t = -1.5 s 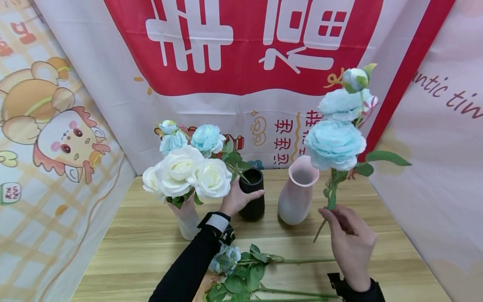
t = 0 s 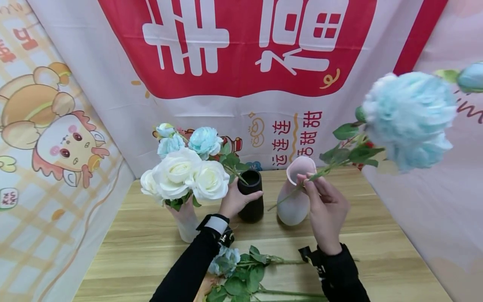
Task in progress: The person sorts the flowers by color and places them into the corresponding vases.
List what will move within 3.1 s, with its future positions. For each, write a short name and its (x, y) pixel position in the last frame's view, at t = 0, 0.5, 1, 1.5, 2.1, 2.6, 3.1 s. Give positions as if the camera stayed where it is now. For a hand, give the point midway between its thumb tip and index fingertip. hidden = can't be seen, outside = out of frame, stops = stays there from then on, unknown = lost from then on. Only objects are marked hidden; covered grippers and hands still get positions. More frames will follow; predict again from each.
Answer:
light blue peony sprig: (381, 138) (395, 138) (392, 141) (374, 145) (273, 122) (245, 166) (247, 177)
right hand: (303, 179) (303, 167) (298, 164) (286, 164) (254, 165) (257, 174) (265, 227)

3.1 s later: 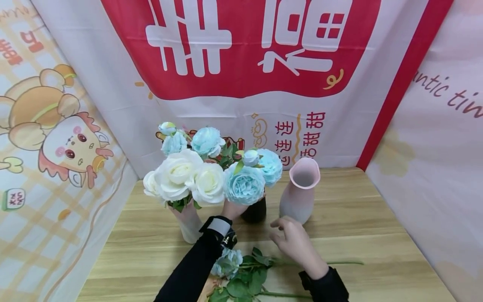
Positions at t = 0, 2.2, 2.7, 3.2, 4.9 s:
light blue peony sprig: (254, 262) (259, 256) (265, 251) (272, 242) (312, 216)
right hand: (267, 228) (295, 250) (305, 243) (313, 234) (325, 226)

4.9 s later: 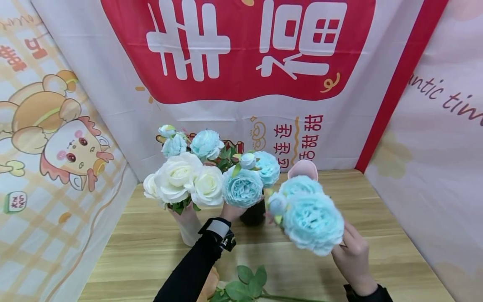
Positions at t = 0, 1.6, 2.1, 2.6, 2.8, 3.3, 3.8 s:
light blue peony sprig: (309, 216) (394, 165) (403, 160) (413, 158) (416, 159) (390, 153) (346, 146)
right hand: (323, 227) (322, 195) (324, 185) (333, 171) (331, 167) (309, 165) (282, 168)

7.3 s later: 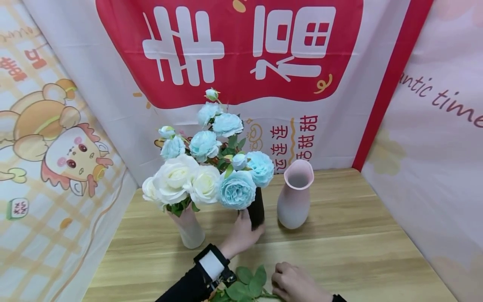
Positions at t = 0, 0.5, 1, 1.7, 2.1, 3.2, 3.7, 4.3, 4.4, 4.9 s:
peach rose: (247, 290) (248, 289) (250, 287) (265, 275) (276, 263) (289, 252) (300, 241) (353, 219) (362, 209) (389, 179)
peach rose: hidden hidden hidden (255, 288) (265, 280) (273, 268) stops
left hand: (252, 213) (273, 208) (289, 195) (293, 190) stops
right hand: (269, 288) (270, 292) (277, 293) (292, 273) (307, 254) (321, 236) (330, 230) (335, 221) (332, 215) (338, 203)

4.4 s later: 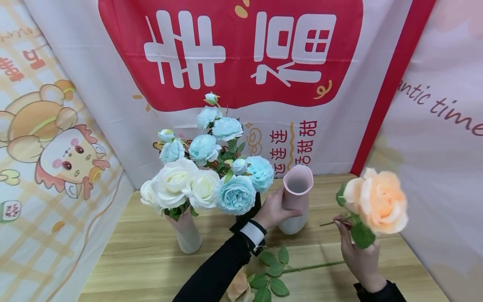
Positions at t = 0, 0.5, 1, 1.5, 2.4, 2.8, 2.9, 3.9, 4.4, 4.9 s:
peach rose: (362, 216) (390, 185) (407, 174) (413, 169) (333, 138) (302, 153) (296, 162) (285, 160) stops
right hand: (332, 221) (339, 208) (347, 193) (358, 175) (305, 173) (300, 178) (302, 180) (303, 242) (298, 263) (299, 270)

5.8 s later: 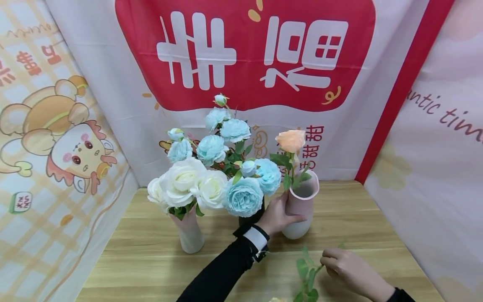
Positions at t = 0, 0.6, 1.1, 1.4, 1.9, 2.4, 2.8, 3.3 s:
peach rose: (309, 281) (345, 249) (385, 212) (416, 184) (437, 160) (390, 141) (345, 139) (320, 171)

